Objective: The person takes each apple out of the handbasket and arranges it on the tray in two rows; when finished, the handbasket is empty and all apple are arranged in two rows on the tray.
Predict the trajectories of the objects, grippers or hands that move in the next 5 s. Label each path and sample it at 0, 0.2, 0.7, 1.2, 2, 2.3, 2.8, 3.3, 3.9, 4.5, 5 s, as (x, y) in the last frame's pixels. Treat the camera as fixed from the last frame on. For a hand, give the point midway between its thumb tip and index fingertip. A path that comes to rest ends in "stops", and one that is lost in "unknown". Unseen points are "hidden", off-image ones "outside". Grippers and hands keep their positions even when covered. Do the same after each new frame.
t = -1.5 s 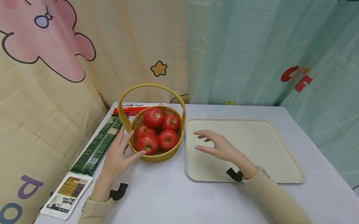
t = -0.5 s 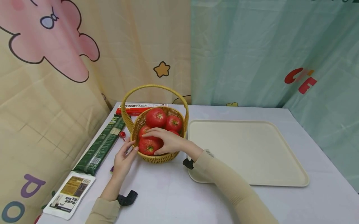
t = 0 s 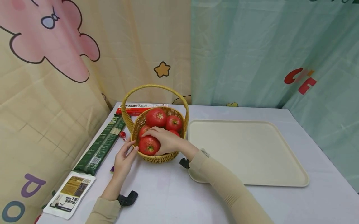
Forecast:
red apple: (149, 145) (151, 140) (188, 128) (212, 121) (211, 125) stops
red apple: (174, 133) (174, 133) (174, 133) (174, 133) (174, 133) (174, 133) (174, 133) (170, 143) (168, 144) (173, 136) (217, 113)
right hand: (146, 146) (147, 141) (187, 127) (211, 118) (213, 119) (211, 108) (174, 125) (164, 138) (162, 141) (168, 133) (216, 106)

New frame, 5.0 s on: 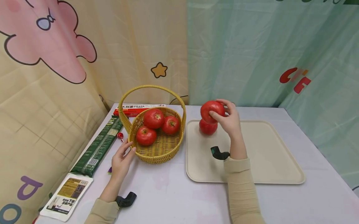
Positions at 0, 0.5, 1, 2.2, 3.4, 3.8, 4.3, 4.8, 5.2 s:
red apple: (213, 112) (234, 122) (235, 125) stops
red apple: (154, 119) (154, 119) (154, 119) (154, 119) (153, 119) (153, 121) (154, 123) (181, 121) (234, 107)
right hand: (213, 106) (237, 114) (239, 116) (220, 98) (147, 118) (147, 121) (149, 125) (180, 119) (234, 106)

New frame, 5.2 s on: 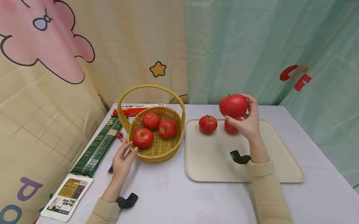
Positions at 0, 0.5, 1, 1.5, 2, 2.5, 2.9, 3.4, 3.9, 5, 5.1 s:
red apple: (233, 106) (259, 113) (258, 124) stops
red apple: (167, 129) (167, 129) (167, 129) (167, 129) (167, 129) (166, 131) (165, 131) (164, 136) (170, 134) (210, 149) (210, 151)
right hand: (234, 106) (261, 111) (260, 122) (262, 108) (203, 108) (160, 130) (156, 133) (156, 137) (164, 130) (206, 142) (206, 143)

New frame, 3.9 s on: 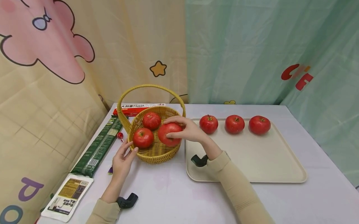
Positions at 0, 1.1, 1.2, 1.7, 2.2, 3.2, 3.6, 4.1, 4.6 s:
red apple: (170, 134) (210, 149) stops
red apple: (143, 138) (143, 138) (143, 138) (143, 138) (143, 138) (143, 138) (142, 139) (143, 142) (170, 136)
right hand: (165, 130) (206, 142) (207, 143) (192, 127) (160, 121) (140, 136) (138, 139) (141, 141) (167, 135)

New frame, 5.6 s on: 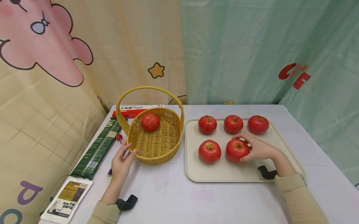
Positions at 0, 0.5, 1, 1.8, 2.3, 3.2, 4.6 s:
red apple: (150, 122) (150, 122) (150, 122) (150, 123) (150, 123) (144, 146) (265, 138)
right hand: (236, 150) (239, 151) (193, 124) (148, 122) (147, 125) (138, 144) (263, 134)

